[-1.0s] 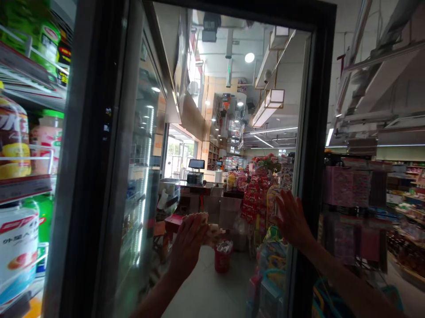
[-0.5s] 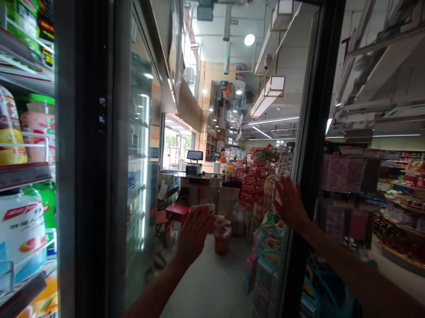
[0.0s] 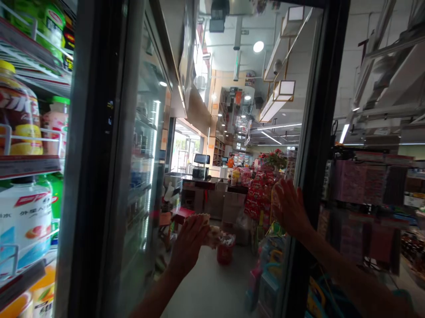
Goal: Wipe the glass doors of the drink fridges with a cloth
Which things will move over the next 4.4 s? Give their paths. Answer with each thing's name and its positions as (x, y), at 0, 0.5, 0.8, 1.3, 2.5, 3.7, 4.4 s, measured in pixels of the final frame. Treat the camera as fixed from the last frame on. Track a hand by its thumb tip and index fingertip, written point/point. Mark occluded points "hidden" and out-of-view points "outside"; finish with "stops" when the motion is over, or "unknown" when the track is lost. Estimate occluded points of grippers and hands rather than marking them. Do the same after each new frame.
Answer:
crumpled beige cloth: (210, 233) (251, 284) (257, 250) (281, 300) outside outside outside
black-framed glass fridge door: (206, 252) (203, 259) (194, 257) (205, 299) outside outside outside
left hand: (197, 236)/(208, 226) (242, 287)/(249, 272) (251, 263)/(256, 249) outside/(282, 301) outside outside outside
right hand: (273, 204)/(277, 187) (271, 214)/(276, 199) (272, 234)/(273, 221) (288, 285)/(290, 271) outside/(278, 302) outside outside

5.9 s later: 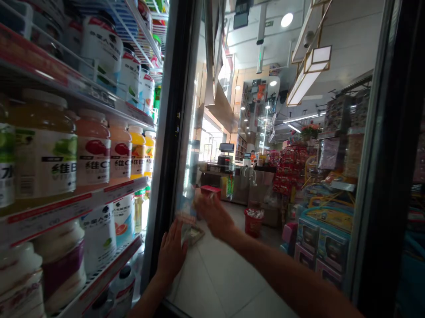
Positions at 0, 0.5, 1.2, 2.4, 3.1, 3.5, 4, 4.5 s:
crumpled beige cloth: (200, 200) (181, 222) (229, 159) (341, 198) (291, 198) (272, 184) (240, 182) (187, 224)
black-framed glass fridge door: (256, 172) (256, 171) (261, 158) (260, 174) (264, 173) (260, 168) (257, 168) (253, 172)
left hand: (183, 240)/(183, 222) (167, 235)/(166, 219) (195, 226)/(193, 210) (265, 248)/(269, 230) (241, 233)/(241, 215) (222, 224)/(219, 206) (205, 214)/(201, 197) (177, 215)/(172, 199)
right hand: (209, 216)/(198, 204) (183, 228)/(176, 222) (227, 183)/(217, 171) (328, 238)/(323, 218) (298, 225)/(285, 207) (274, 212)/(264, 197) (248, 205)/(238, 191) (195, 230)/(184, 221)

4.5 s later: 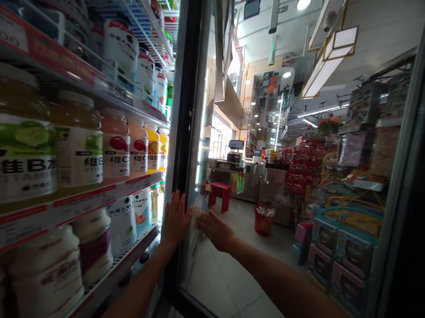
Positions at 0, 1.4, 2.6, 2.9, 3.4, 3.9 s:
crumpled beige cloth: (199, 216) (235, 169) (294, 216) (299, 277) (312, 223) (245, 217)
black-framed glass fridge door: (266, 168) (272, 162) (283, 167) (277, 166) (275, 171) (268, 171)
left hand: (190, 208)/(185, 193) (211, 191)/(208, 175) (267, 236)/(269, 217) (267, 249)/(270, 231) (264, 261)/(268, 243) (216, 240)/(216, 223)
right hand: (207, 223)/(196, 214) (243, 181)/(230, 175) (310, 236)/(291, 221) (317, 275)/(293, 263) (327, 258)/(307, 239) (257, 240)/(242, 226)

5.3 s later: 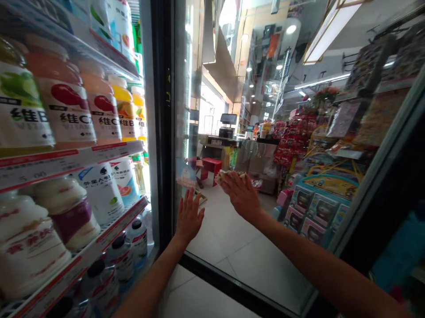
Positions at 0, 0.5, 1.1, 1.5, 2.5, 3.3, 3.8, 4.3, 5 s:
crumpled beige cloth: (226, 178) (287, 219) (346, 145) (327, 118) (360, 74) (303, 101) (353, 63) (327, 69) (296, 33)
black-framed glass fridge door: (254, 141) (267, 133) (270, 129) (267, 131) (272, 110) (279, 123) (279, 132) (265, 129) (273, 64)
left hand: (202, 209)/(201, 195) (253, 208)/(257, 193) (246, 189)/(247, 173) (237, 177)/(236, 160) (234, 152)/(234, 132) (247, 148)/(243, 130) (290, 167)/(293, 150) (271, 158)/(281, 144) (276, 78)/(289, 58)
right hand: (231, 204)/(220, 193) (303, 222)/(287, 210) (311, 180)/(315, 160) (306, 154)/(306, 132) (327, 110)/(324, 87) (301, 121)/(289, 105) (333, 91)/(336, 69) (313, 85)/(316, 72) (294, 52)/(293, 37)

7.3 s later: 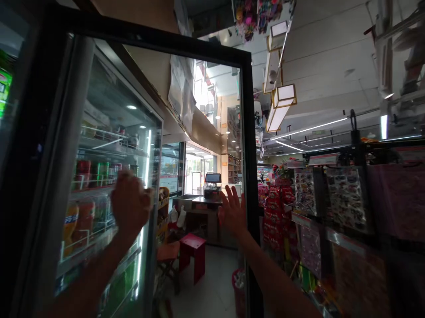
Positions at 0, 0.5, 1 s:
crumpled beige cloth: (178, 206) (174, 206) (192, 196)
black-framed glass fridge door: (163, 269) (156, 282) (159, 272)

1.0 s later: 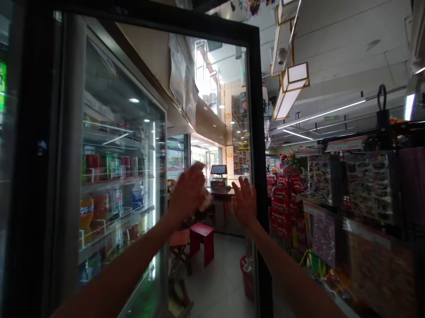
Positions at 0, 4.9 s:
black-framed glass fridge door: (173, 261) (160, 280)

